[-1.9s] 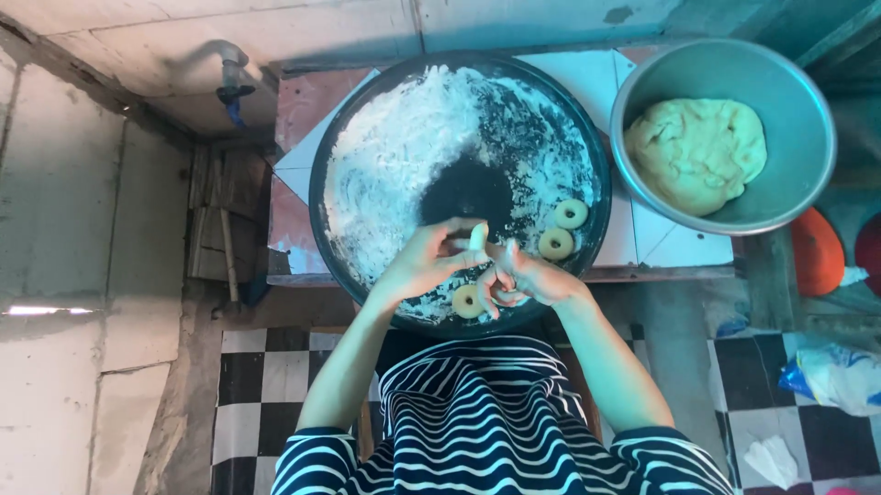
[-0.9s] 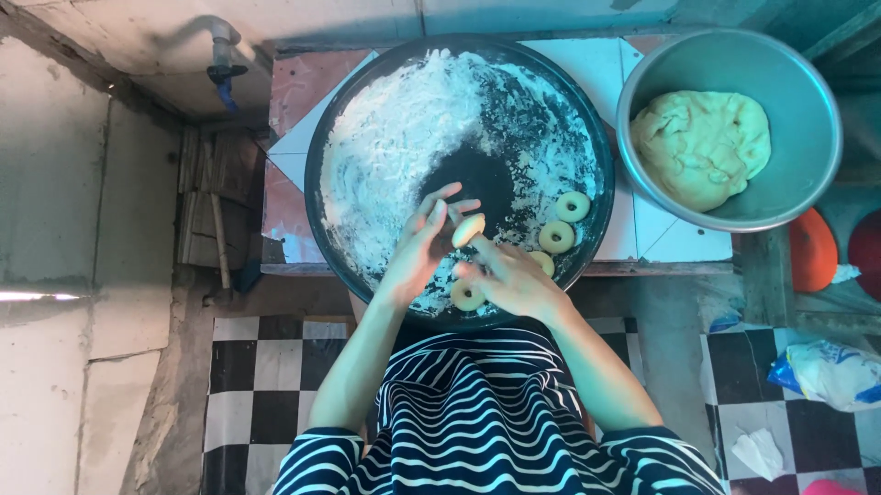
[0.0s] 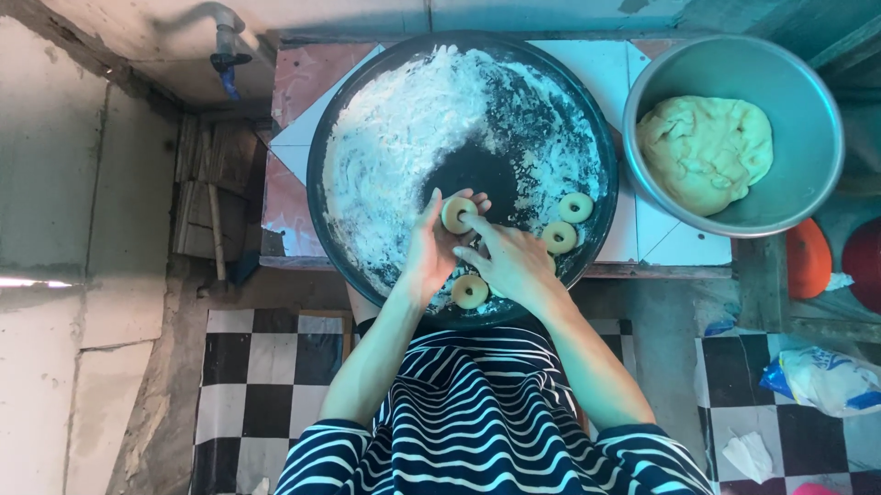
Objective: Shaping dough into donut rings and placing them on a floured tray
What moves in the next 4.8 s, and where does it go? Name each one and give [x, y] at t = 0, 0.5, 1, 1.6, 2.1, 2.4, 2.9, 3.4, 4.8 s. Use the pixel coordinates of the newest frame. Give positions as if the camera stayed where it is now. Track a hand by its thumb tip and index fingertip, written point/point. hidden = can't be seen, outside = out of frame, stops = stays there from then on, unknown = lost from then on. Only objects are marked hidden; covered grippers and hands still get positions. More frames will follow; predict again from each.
small dough ring: [458, 214] [475, 176] [466, 198] [465, 197] [462, 224] [438, 213] [447, 211] [457, 229] [470, 236]
left hand: [438, 194]/[473, 192] [441, 229]/[438, 214] [442, 239]/[439, 225] [442, 232]/[437, 217] [463, 225]/[464, 218] [450, 212]/[449, 211] [426, 198]/[458, 201] [466, 242]/[461, 201] [464, 214]/[478, 203]
right hand: [458, 250]/[460, 222] [464, 201]/[473, 186] [467, 216]/[466, 202] [465, 205]/[468, 199] [472, 234]/[461, 230] [480, 228]/[485, 205] [455, 248]/[450, 224] [477, 244]/[454, 238] [459, 262]/[468, 269]

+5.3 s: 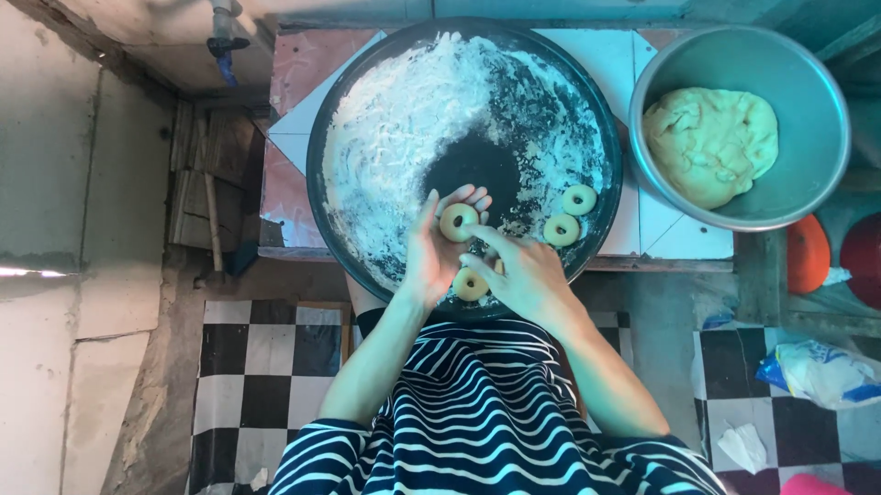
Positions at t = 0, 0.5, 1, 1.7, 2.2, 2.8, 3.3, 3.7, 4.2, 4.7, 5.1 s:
small dough ring: [458, 221] [529, 172] [578, 158] [586, 166] stops
small lump of dough: hidden hidden hidden hidden hidden hidden [710, 91] [712, 70] [706, 73] [649, 87] [682, 96]
left hand: [436, 193]/[470, 189] [487, 255]/[486, 229] [477, 267]/[478, 246] [483, 269]/[487, 248] [610, 182]/[614, 163] [661, 137]/[656, 135] [703, 92]/[721, 88] [703, 76]/[738, 48] [706, 82]/[737, 53] [681, 102]/[668, 79] [680, 133]/[686, 102]
right hand: [465, 262]/[466, 234] [520, 184]/[516, 181] [588, 167]/[584, 173] [595, 178]/[587, 185] [723, 150]/[747, 70] [668, 156]/[694, 100] [683, 136]/[680, 127] [701, 149]/[697, 104] [682, 120]/[680, 119] [682, 123]/[678, 113] [683, 135]/[680, 121]

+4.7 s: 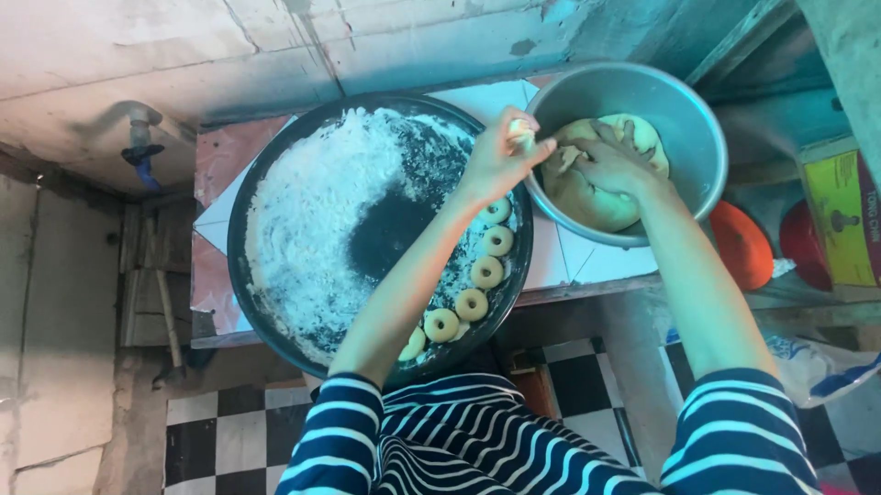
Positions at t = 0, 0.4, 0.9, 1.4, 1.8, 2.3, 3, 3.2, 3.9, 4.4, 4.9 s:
small lump of dough: [522, 132] [571, 132] [576, 134] [486, 117] [377, 189] [371, 209] [363, 234] [369, 233] hidden hidden [387, 270]
left hand: [551, 141]/[537, 122] [579, 164]/[575, 136] [575, 150]/[574, 144] [466, 80]/[491, 99] [369, 170]/[371, 157] [319, 202]/[339, 237] [353, 217]/[356, 198] [370, 226]/[362, 198] [378, 230]/[394, 221] [320, 234]/[356, 271] [350, 237]/[347, 207]
right hand: [573, 156]/[572, 147] [580, 166]/[578, 153] [581, 171]/[577, 154] [561, 157]/[568, 140] [577, 178]/[571, 140] [559, 142]/[543, 127] [580, 153]/[559, 149] [597, 131]/[581, 116] [377, 252]/[375, 246] [403, 264]/[391, 254] [364, 258]/[366, 218]

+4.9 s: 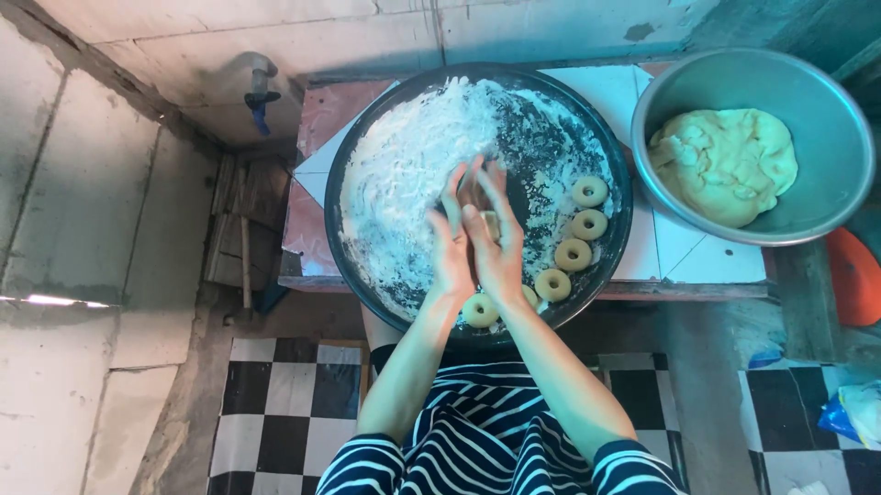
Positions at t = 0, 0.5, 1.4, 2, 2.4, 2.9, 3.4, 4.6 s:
small lump of dough: [487, 226] [510, 240] hidden hidden [478, 221] [478, 212] [498, 204] [495, 229]
left hand: [455, 189]/[456, 159] [373, 186]/[401, 144] [458, 205]/[453, 132] [453, 207]/[459, 136] [488, 220]/[494, 189] [477, 198]/[492, 198] [425, 236]/[472, 166] [431, 202]/[454, 184]
right hand: [469, 208]/[477, 170] [548, 199]/[473, 211] [507, 229]/[514, 149] [495, 244]/[511, 156] [573, 147]/[580, 119] [526, 201]/[523, 182] [484, 205]/[487, 172] [479, 224]/[489, 175]

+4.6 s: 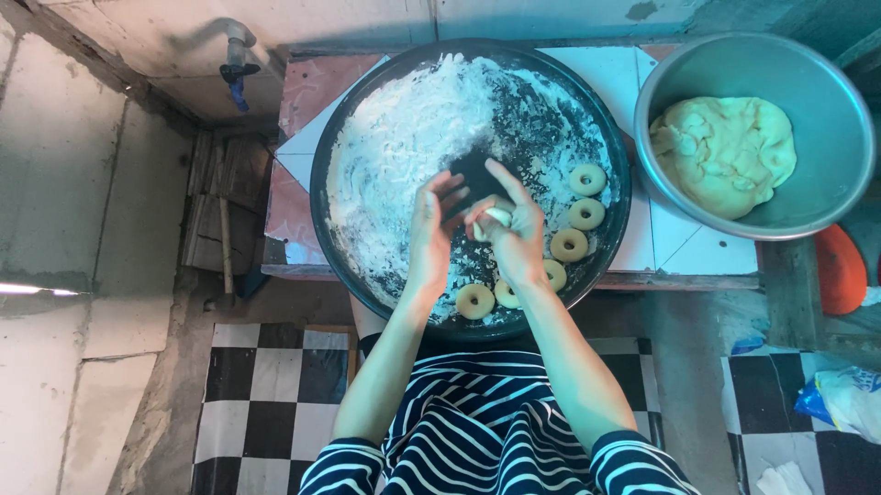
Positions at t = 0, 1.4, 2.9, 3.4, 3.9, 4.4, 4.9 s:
small lump of dough: [493, 220] [461, 201] [481, 184] [485, 197] [476, 183] [476, 203] [472, 188]
left hand: [426, 190]/[450, 171] [467, 195]/[486, 197] [422, 261]/[418, 238] [417, 268]/[427, 239] [422, 265]/[422, 244] [423, 261]/[419, 238] [424, 271]/[419, 232]
right hand: [477, 214]/[487, 162] [511, 209]/[500, 197] [493, 201]/[485, 189] [485, 188]/[488, 155] [478, 187]/[479, 171] [490, 232]/[482, 214] [474, 176]/[473, 164]

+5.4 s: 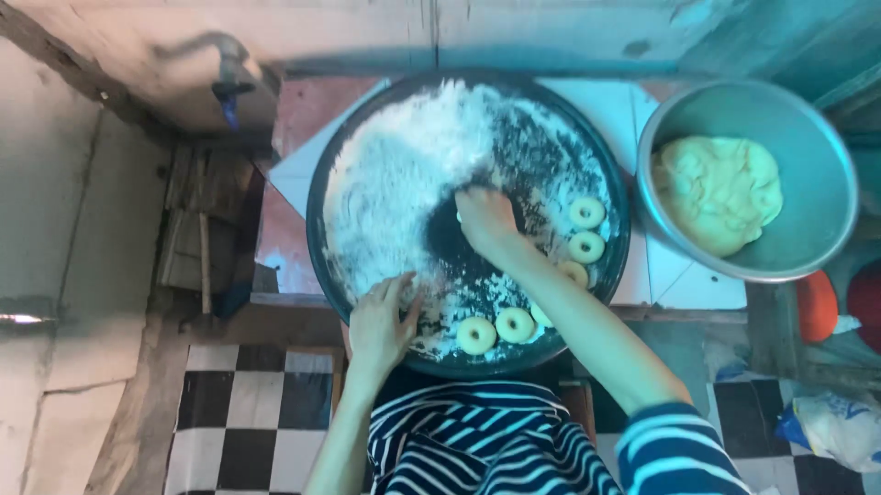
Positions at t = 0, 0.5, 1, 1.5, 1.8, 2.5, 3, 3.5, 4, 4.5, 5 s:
small lump of dough: [463, 214] [466, 213] [470, 211] [468, 227] [468, 237] hidden hidden [476, 225] [469, 214] [465, 203] [479, 233]
left hand: [419, 296]/[414, 272] [420, 300]/[422, 273] [421, 300]/[417, 271] [418, 290]/[413, 271] [421, 297]/[418, 271] [421, 292]/[417, 273] [415, 291]/[414, 276] [411, 290]/[412, 277] [424, 301]/[430, 285] [421, 293]/[420, 279] [421, 299]/[422, 281]
right hand: [464, 212]/[463, 206] [471, 238]/[466, 236] [472, 201]/[474, 186] [476, 228]/[478, 221] [470, 243]/[471, 212] [454, 196]/[450, 198] [454, 188]/[449, 189] [487, 233]/[490, 231] [472, 213]/[480, 188] [471, 218]/[467, 208] [481, 236]/[481, 211]

